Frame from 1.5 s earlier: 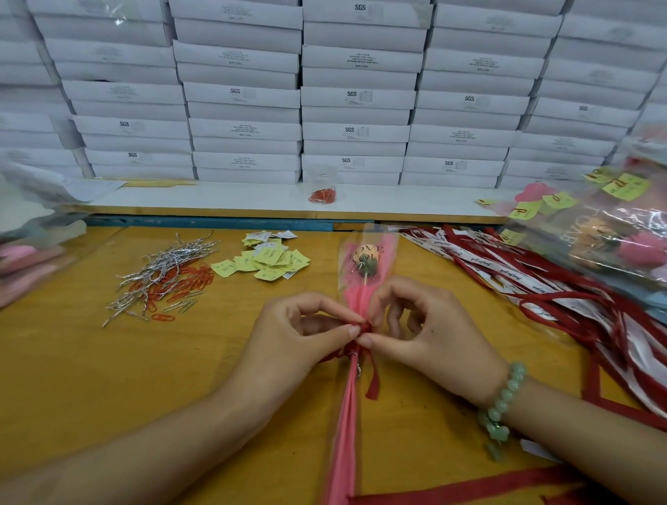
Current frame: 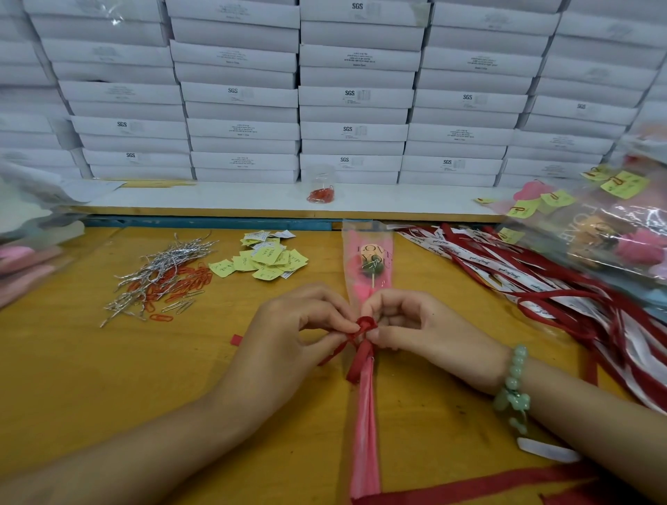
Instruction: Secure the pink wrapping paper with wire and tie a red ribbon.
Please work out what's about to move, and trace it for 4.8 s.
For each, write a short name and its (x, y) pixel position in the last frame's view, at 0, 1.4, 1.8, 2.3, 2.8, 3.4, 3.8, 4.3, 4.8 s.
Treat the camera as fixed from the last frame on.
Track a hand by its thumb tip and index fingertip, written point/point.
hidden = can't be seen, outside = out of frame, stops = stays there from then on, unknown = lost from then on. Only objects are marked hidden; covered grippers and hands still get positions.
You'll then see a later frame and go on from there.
left hand: (348, 336)/(361, 329) (352, 346)/(363, 343) (354, 347)/(364, 344) (345, 334)/(356, 328) (346, 324)/(350, 318) (346, 324)/(349, 318) (347, 325)/(349, 319) (347, 329)/(350, 322) (353, 330)/(358, 324)
right hand: (360, 336)/(359, 329) (363, 318)/(362, 316) (366, 324)/(362, 318) (362, 343)/(354, 325) (370, 305)/(362, 307) (373, 311)/(358, 317) (364, 318)/(361, 301) (357, 333)/(357, 322) (350, 350)/(354, 308)

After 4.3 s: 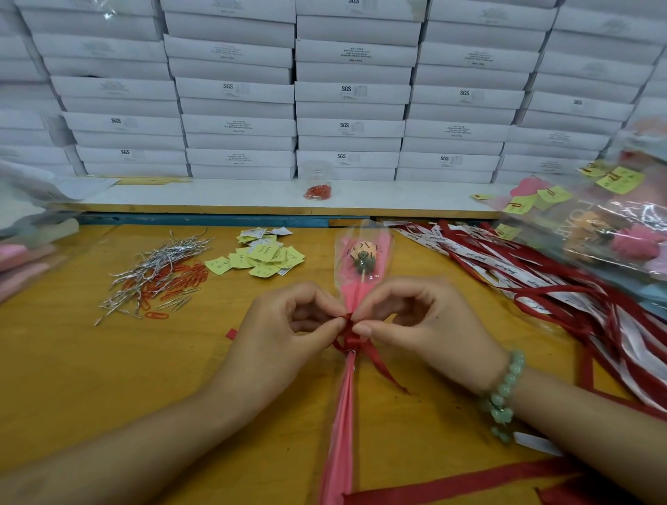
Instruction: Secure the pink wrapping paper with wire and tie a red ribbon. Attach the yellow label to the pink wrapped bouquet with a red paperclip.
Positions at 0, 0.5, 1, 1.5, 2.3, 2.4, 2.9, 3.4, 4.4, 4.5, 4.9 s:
pink wrapped flower bouquet: (352, 336) (356, 338) (363, 340) (361, 338) (372, 335) (372, 335) (362, 334) (363, 363) stops
red ribbon: (352, 333) (357, 331) (363, 331) (358, 330) (370, 340) (370, 340) (362, 337) (365, 402) stops
left hand: (344, 326)/(347, 319) (349, 327)/(354, 320) (355, 331)/(359, 326) (349, 332)/(357, 330) (349, 356)/(341, 362) (343, 358)/(334, 363) (367, 347)/(379, 303) (358, 336)/(374, 348) (264, 282)/(265, 264) (268, 285)/(269, 275) (278, 267)/(268, 285)
right hand: (353, 330)/(353, 319) (347, 346)/(351, 305) (355, 329)/(346, 314) (361, 320)/(357, 317) (393, 324)/(385, 315) (396, 325)/(386, 316) (382, 289)/(368, 280) (378, 293)/(367, 331) (381, 295)/(371, 322) (382, 295)/(372, 322) (384, 289)/(377, 313)

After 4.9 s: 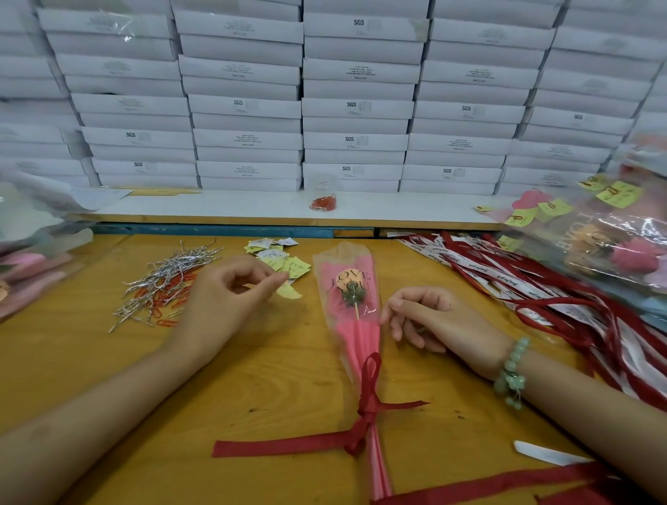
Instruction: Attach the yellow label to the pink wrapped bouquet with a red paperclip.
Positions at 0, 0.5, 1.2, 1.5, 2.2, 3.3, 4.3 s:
pink wrapped flower bouquet: (365, 372) (365, 372) (353, 406) (348, 417) stops
red ribbon: (368, 410) (368, 410) (361, 479) (360, 489) stops
yellow paper label: (285, 289) (282, 293) (288, 299) (300, 300) (345, 278) (343, 293) (338, 292)
left hand: (286, 278)/(275, 295) (285, 293)/(282, 276) (290, 295)/(295, 279) (302, 292)/(304, 281) (285, 286)/(296, 281) (193, 283)/(193, 286) (291, 288)/(296, 278)
right hand: (388, 300)/(380, 323) (368, 253)/(377, 249) (352, 274)/(353, 272) (350, 257)/(350, 258) (348, 266)/(345, 277) (342, 279)/(348, 286) (336, 282)/(337, 276)

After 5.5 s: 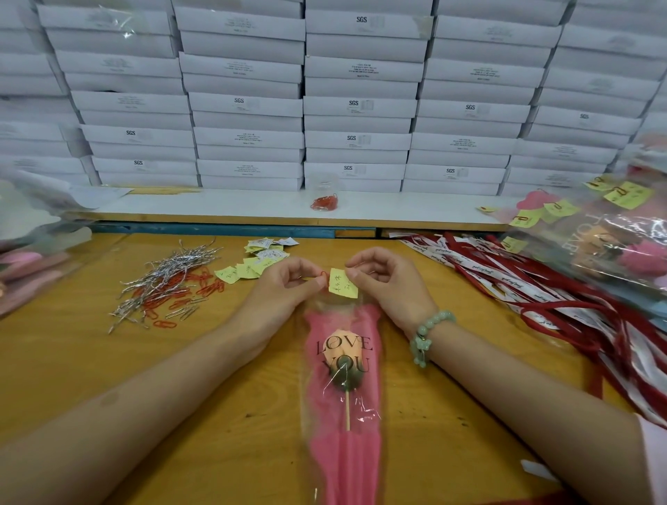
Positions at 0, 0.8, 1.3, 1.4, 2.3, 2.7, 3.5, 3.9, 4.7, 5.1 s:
yellow paper label: (343, 283) (334, 280) (333, 296) (332, 297) (338, 293) (332, 302) (334, 301) (333, 301) (337, 299) (336, 305)
red paperclip: (324, 277) (320, 275) (326, 283) (326, 283) (331, 288) (328, 289) (346, 276) (345, 273) (347, 275) (347, 280)
left hand: (326, 279)/(328, 276) (318, 269)/(322, 272) (325, 275)/(325, 275) (324, 276)/(325, 276) (332, 281)/(332, 282) (328, 282)/(327, 280) (331, 288)/(332, 283) (327, 286)/(334, 286) (332, 293)/(331, 281) (337, 291)/(344, 287)
right hand: (346, 271)/(347, 266) (343, 279)/(345, 285) (340, 283)/(339, 297) (337, 284)/(336, 297) (340, 280)/(336, 268) (333, 288)/(333, 287) (345, 268)/(340, 267) (349, 268)/(344, 263) (348, 274)/(340, 265) (348, 269)/(349, 266)

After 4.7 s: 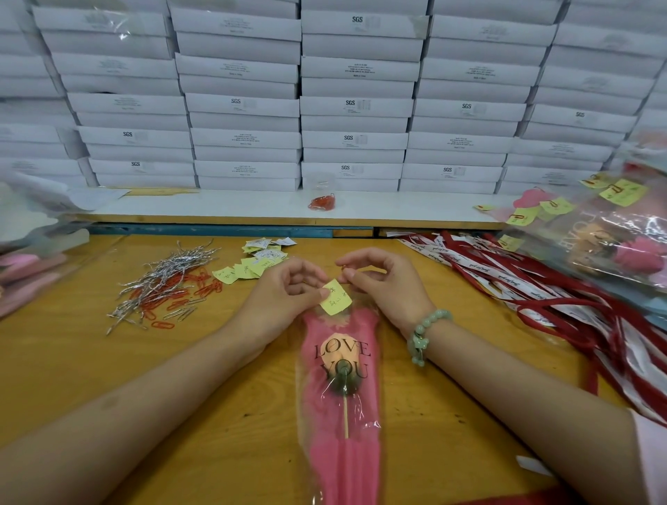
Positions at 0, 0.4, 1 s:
red paperclip: (344, 274) (344, 279) (334, 285)
left hand: (330, 292)/(329, 280) (335, 290)/(341, 286) (332, 297)/(330, 289)

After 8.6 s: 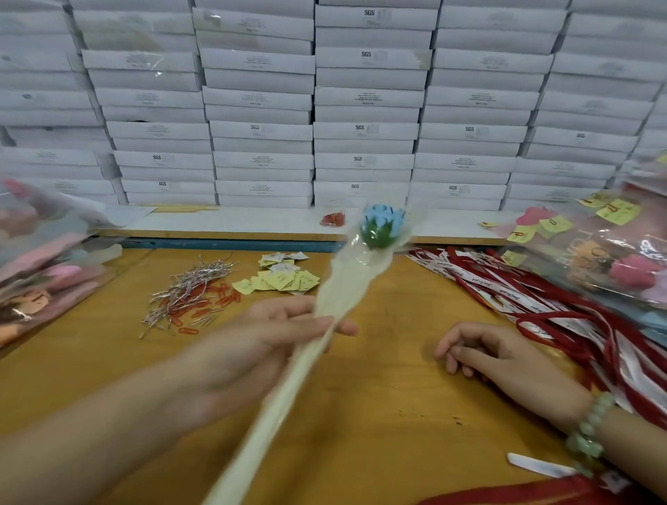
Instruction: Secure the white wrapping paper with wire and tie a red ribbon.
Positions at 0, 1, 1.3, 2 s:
white wrapped blue flower bouquet: (316, 338) (356, 346) (351, 344) (365, 352)
left hand: (336, 332)/(350, 327) (356, 326)/(357, 295) (350, 323)/(353, 295) (354, 335)/(373, 329)
right hand: (449, 349)/(435, 360) (351, 316)/(348, 322) (356, 318)/(355, 320) (366, 323)/(359, 319)

